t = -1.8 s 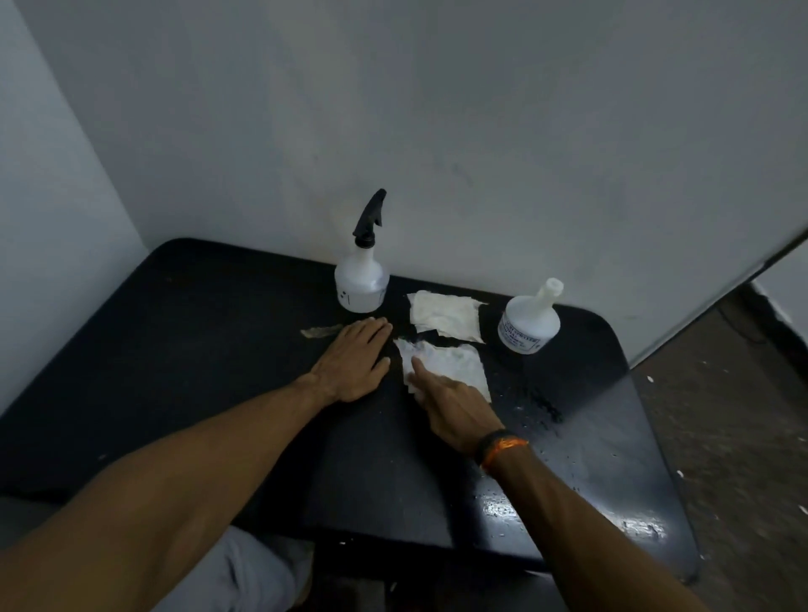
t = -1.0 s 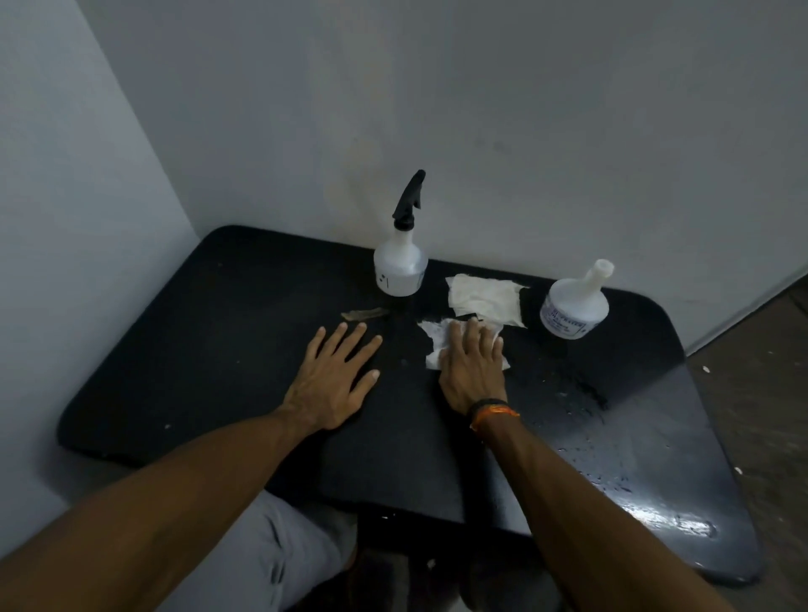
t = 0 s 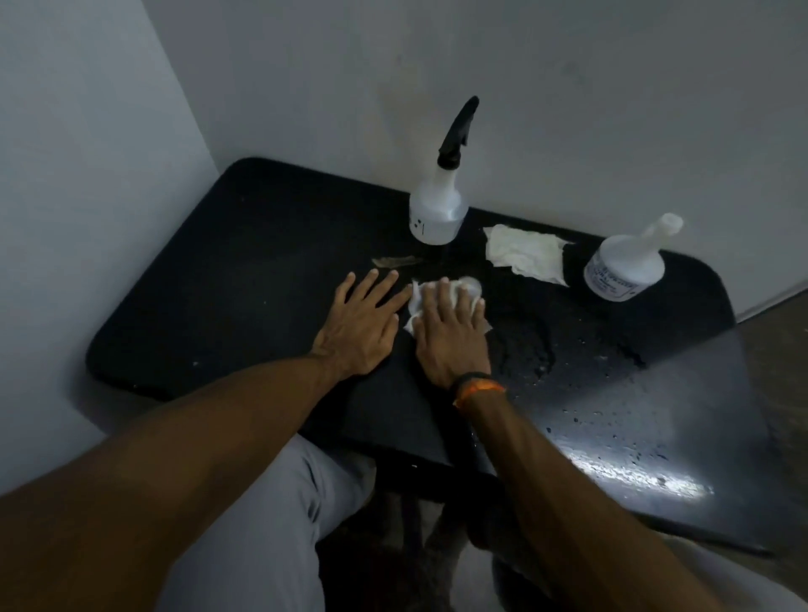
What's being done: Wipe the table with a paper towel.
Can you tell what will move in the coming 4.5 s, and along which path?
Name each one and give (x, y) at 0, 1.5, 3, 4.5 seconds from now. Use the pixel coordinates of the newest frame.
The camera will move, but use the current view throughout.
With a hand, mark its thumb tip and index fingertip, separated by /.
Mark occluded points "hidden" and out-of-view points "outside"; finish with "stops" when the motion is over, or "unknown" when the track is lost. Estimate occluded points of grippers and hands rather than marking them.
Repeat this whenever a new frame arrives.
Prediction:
white paper towel: (447, 304) (447, 409) (596, 421) (601, 337)
left hand: (395, 316)/(407, 286) (396, 315)/(400, 280) (464, 358)/(462, 321) (467, 358)/(464, 323)
right hand: (420, 319)/(431, 285) (419, 425)/(450, 387) (563, 418)/(606, 403) (572, 326)/(609, 319)

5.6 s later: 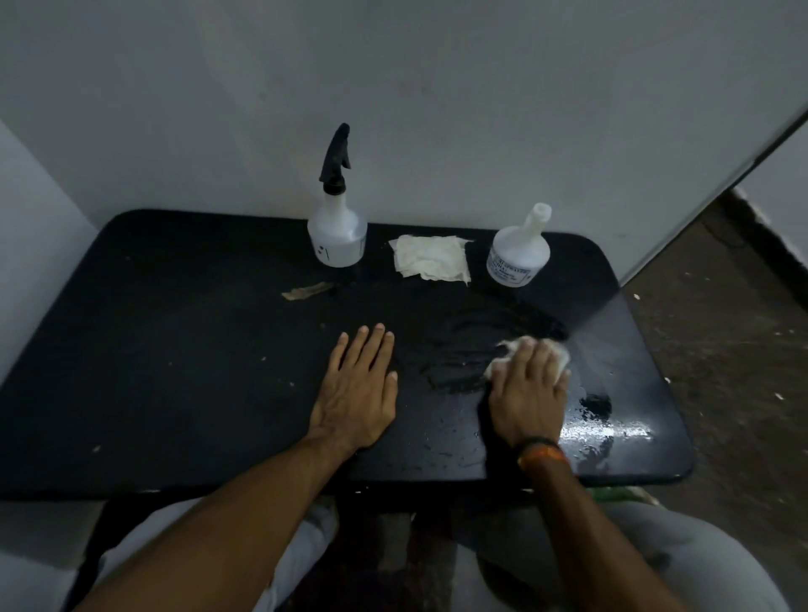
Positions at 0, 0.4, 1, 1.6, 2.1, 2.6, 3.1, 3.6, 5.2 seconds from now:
white paper towel: (529, 360) (450, 400) (451, 409) (449, 376) (472, 336) (495, 356) (386, 422) (400, 405) (726, 492)
left hand: (392, 371)/(384, 334) (392, 371)/(383, 336) (391, 371)/(383, 334) (391, 371)/(384, 333) (390, 370)/(383, 332) (371, 375)/(375, 334) (363, 369)/(361, 332) (369, 384)/(366, 348) (729, 483)/(714, 443)
right hand: (505, 364)/(533, 343) (425, 422)/(449, 386) (436, 447)/(439, 394) (446, 408)/(439, 387) (471, 366)/(471, 355) (501, 396)/(494, 381) (372, 474)/(374, 427) (356, 463)/(387, 408) (724, 479)/(720, 487)

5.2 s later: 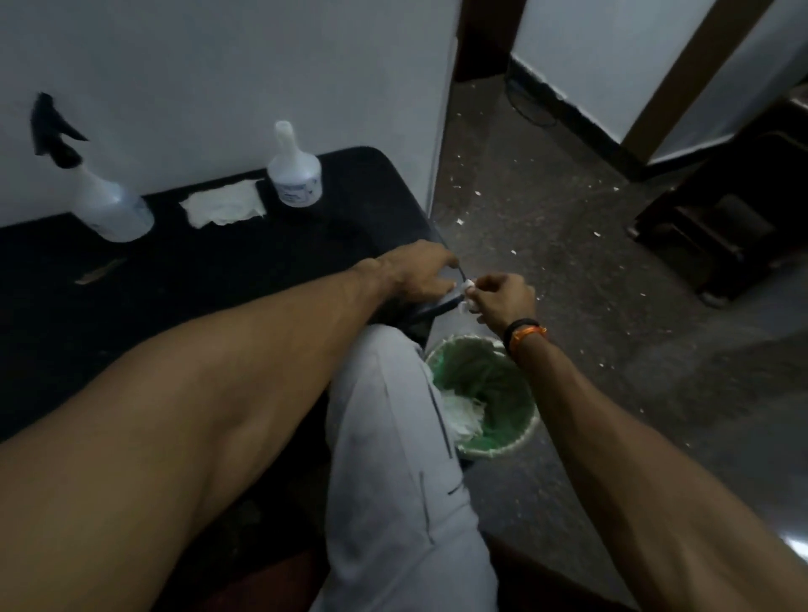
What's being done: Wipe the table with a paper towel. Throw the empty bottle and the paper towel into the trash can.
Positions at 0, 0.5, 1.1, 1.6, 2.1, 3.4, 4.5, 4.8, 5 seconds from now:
white paper towel: (471, 295) (497, 372) hidden hidden hidden hidden hidden hidden hidden
empty white bottle without cap: (294, 173) (294, 173) (294, 173) (294, 173) (294, 173) (391, 208) (489, 378) (473, 399) (462, 400)
left hand: (452, 284)/(451, 264) (484, 355)/(482, 353) (484, 321)/(490, 307) (365, 255)/(368, 240) (243, 233)/(241, 225) (337, 235)/(330, 228) (478, 352)/(479, 339) stops
right hand: (465, 287)/(468, 295) (497, 364)/(498, 368) (505, 353)/(502, 355) (428, 254)/(422, 249) (292, 219)/(302, 207) (363, 217)/(408, 194) (463, 382)/(502, 374) (472, 385)/(503, 388) (482, 382)/(503, 381)

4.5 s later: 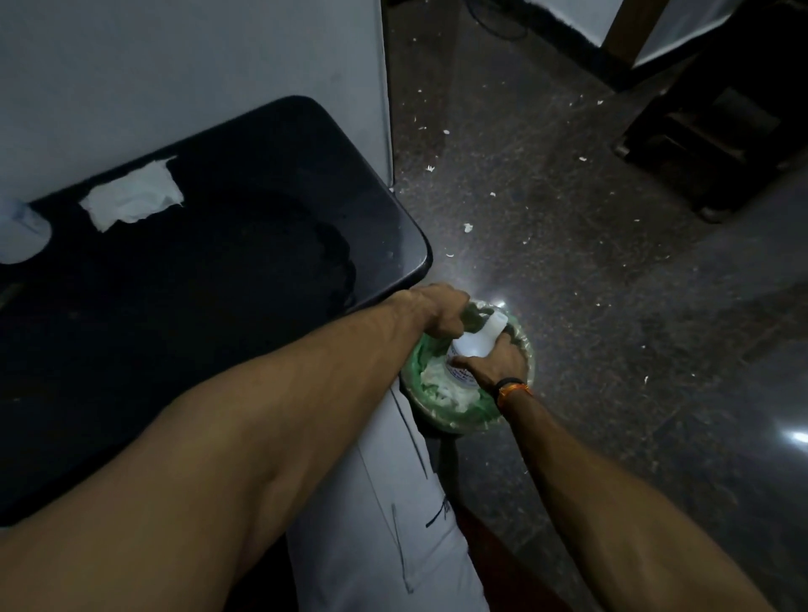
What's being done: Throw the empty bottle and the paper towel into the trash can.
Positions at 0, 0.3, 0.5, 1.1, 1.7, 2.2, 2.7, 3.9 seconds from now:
empty white bottle without cap: (476, 348) (461, 371) (450, 374) (450, 374) hidden hidden hidden hidden
spray bottle with black trigger: (19, 231) (19, 231) (19, 231) (19, 231) (19, 231) (19, 231) (23, 200) (40, 209)
left hand: (456, 326)/(457, 309) (455, 321)/(453, 312) (460, 325)/(460, 313) (413, 257)/(423, 229) (164, 257)/(160, 221) (25, 260)/outside (17, 200)/outside (18, 210)/outside
right hand: (446, 359)/(490, 341) (458, 358)/(494, 355) (468, 354)/(492, 348) (467, 278)/(483, 268) (238, 219)/(249, 199) (117, 226)/(119, 207) (101, 215)/(106, 192) (105, 213)/(113, 192)

